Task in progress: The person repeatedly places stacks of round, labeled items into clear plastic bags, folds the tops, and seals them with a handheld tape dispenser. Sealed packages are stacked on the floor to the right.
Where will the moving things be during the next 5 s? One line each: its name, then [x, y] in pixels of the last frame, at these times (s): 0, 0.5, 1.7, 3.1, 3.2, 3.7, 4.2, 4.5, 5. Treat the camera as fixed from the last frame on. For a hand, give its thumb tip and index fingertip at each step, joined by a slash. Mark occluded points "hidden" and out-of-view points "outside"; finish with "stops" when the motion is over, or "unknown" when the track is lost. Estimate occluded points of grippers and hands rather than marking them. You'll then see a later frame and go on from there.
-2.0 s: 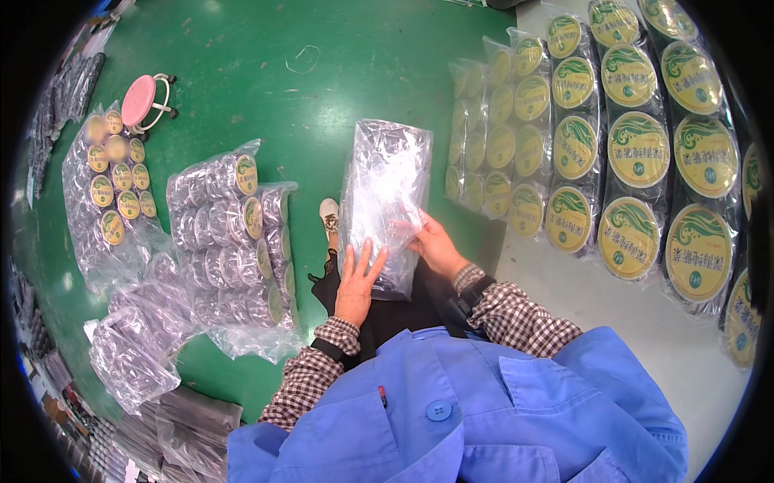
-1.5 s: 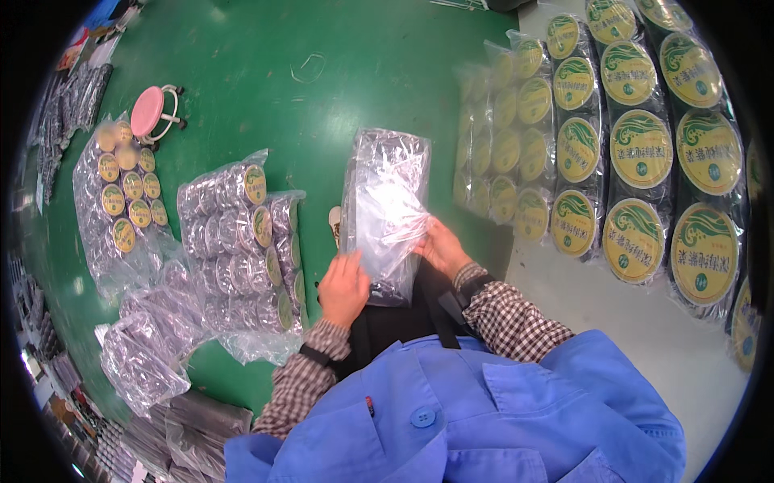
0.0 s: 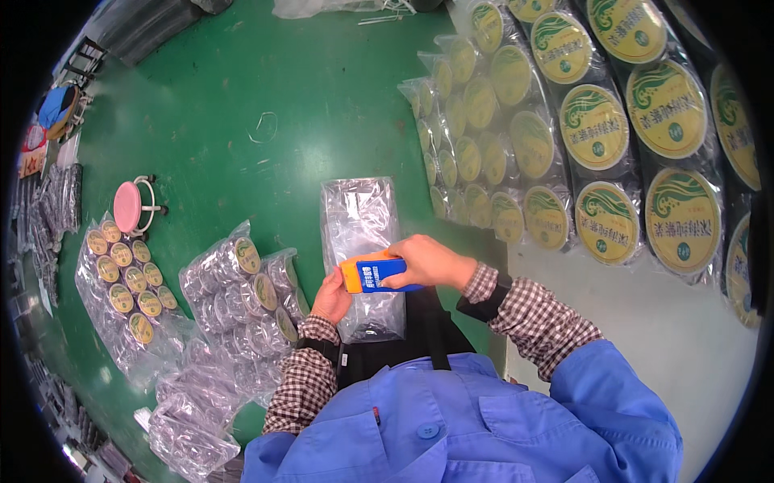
clear plastic bag of round yellow-labeled packs: [362, 248] [363, 252] [388, 247] hidden hidden hidden hidden hidden hidden
orange and blue tape dispenser: [377, 274] [437, 247] [388, 137] hidden hidden hidden hidden hidden hidden
clear plastic bag of round yellow-labeled packs: [227, 307] [227, 307] [227, 307] [227, 307] [227, 307] [227, 307] [227, 307] [227, 307] [255, 315]
left hand: [336, 265]/[356, 258] [332, 260]/[331, 268] [387, 324]/[391, 317] unknown
right hand: [388, 284]/[393, 260] [445, 259]/[448, 242] [395, 146]/[395, 136] unknown

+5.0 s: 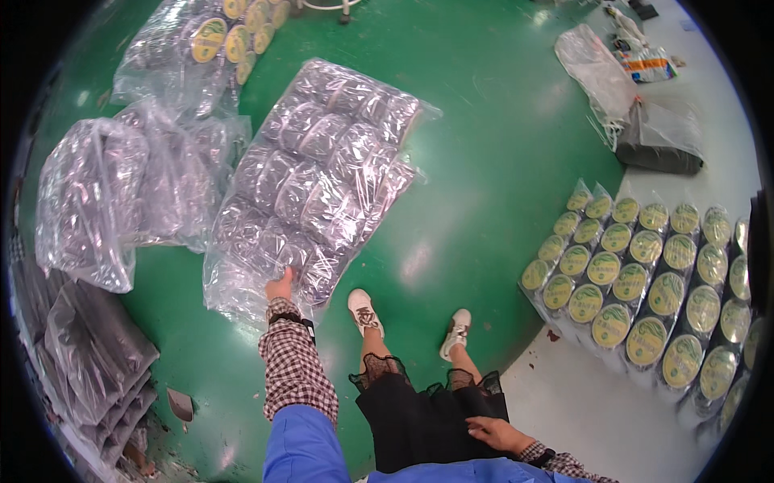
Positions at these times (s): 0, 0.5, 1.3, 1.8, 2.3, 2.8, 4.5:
clear plastic bag of round yellow-labeled packs: [308, 181] [497, 285] [566, 284] [587, 268] [572, 261] [556, 279] [544, 247]
left hand: [287, 270]/[280, 279] [525, 219]/[540, 231] [576, 255]/[569, 256] [586, 183]/[569, 171] [619, 142]/[591, 137] [657, 234]/[663, 232] [530, 325]/[523, 318]
right hand: [474, 428]/[471, 418] [493, 440]/[522, 361] [624, 349]/[639, 310] [674, 327]/[663, 324] [669, 276]/[651, 267] [575, 226]/[581, 205] [585, 247]/[590, 224]

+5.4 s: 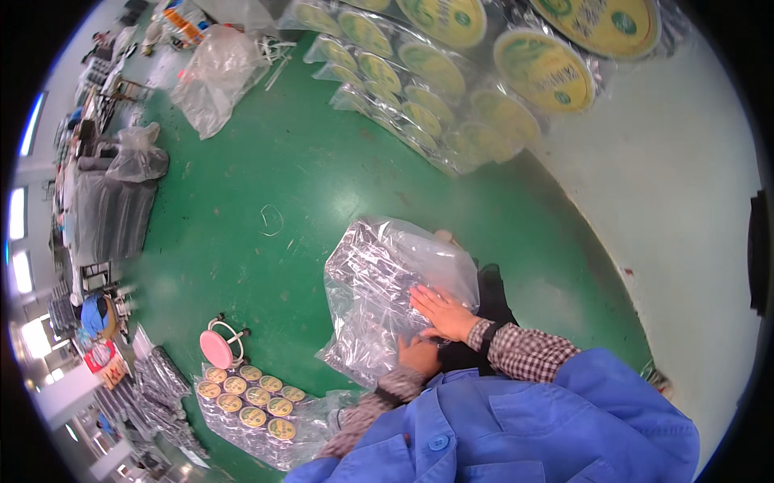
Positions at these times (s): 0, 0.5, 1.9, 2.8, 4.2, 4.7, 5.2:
clear plastic bag of round yellow-labeled packs: [393, 284] [399, 303] [392, 286] [411, 280] [361, 232] [357, 239] [404, 244]
left hand: [439, 360]/[432, 348] [409, 257]/[415, 241] [323, 372]/[303, 372] [382, 278]/[386, 294] [410, 287]/[396, 277] [414, 289]/[398, 274] [396, 283]/[379, 271]
right hand: [419, 338]/[410, 300] [440, 358]/[427, 319] [421, 320]/[398, 296] [408, 259]/[414, 265] unknown

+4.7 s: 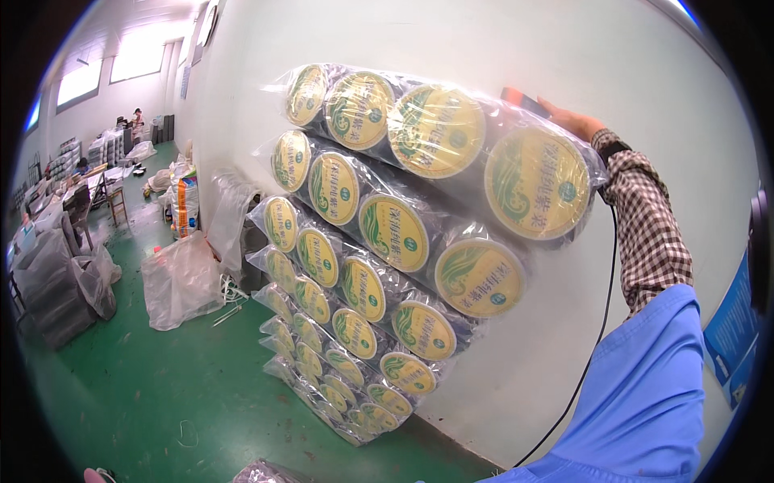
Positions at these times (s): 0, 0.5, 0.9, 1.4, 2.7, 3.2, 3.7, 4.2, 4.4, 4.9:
orange and blue tape dispenser: [526, 103] [418, 350] outside [340, 467] outside outside [350, 424] [323, 446] [308, 433] [302, 439]
clear plastic bag of round yellow-labeled packs: [266, 473] [312, 482] outside outside outside outside outside [286, 414] stops
left hand: outside outside outside outside [264, 460]/[268, 467] outside [252, 482]/outside outside outside outside
right hand: [541, 124]/[542, 99] [440, 357]/[421, 294] outside [333, 474]/[334, 468] outside outside [358, 437]/[350, 433] [331, 453]/[323, 447] [321, 434]/[307, 435] outside

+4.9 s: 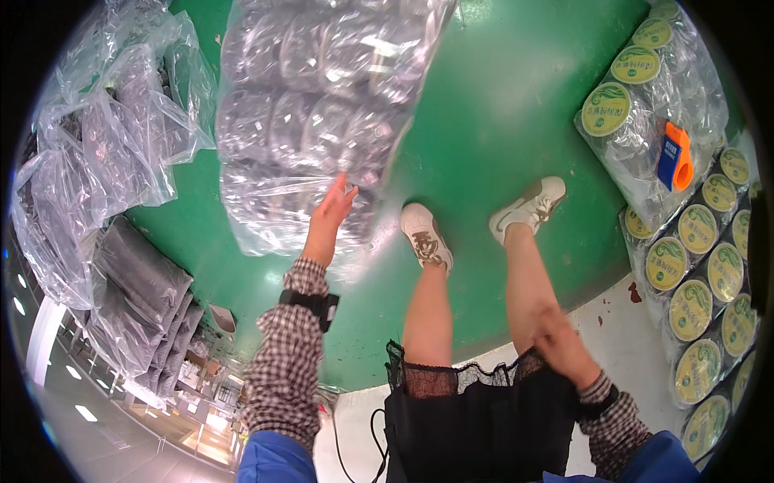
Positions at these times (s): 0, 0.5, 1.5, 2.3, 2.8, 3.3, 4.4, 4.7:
clear plastic bag of round yellow-labeled packs: [321, 115] [319, 54] hidden hidden hidden hidden hidden hidden
left hand: [343, 193]/[340, 176] [347, 209]/[343, 204] unknown
right hand: [539, 332]/[536, 317] [489, 337]/[492, 316] unknown

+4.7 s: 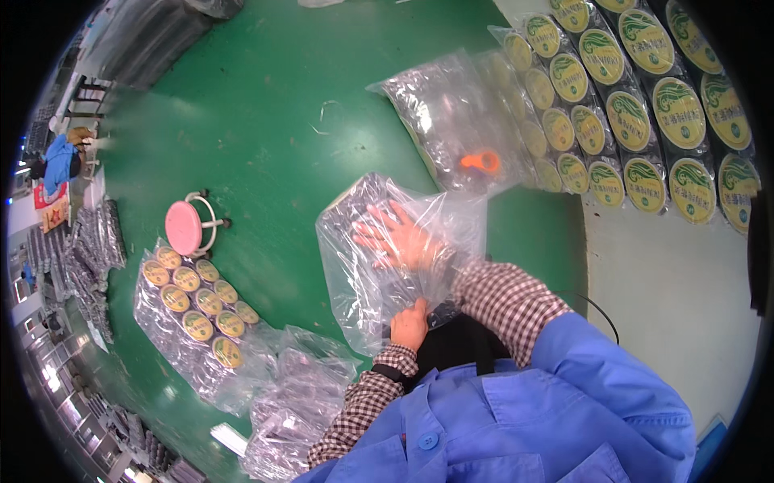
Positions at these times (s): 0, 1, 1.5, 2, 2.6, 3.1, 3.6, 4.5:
clear plastic bag of round yellow-labeled packs: [393, 256] [406, 274] [394, 259] [380, 254] [372, 254] [386, 248] [379, 249] [369, 250]
left hand: [426, 316]/[422, 311] [383, 207]/[395, 183] [372, 309]/[384, 304] [429, 352]/[441, 337] [323, 356]/[304, 327] [342, 289]/[364, 280] [297, 221]/[288, 211] [432, 292]/[416, 279]
right hand: [377, 264]/[357, 237] [412, 339]/[412, 295] [434, 349]/[428, 312] [425, 295]/[407, 265] [422, 297]/[401, 265] [420, 329]/[400, 303] [417, 226]/[418, 239] [471, 175]/[478, 167]

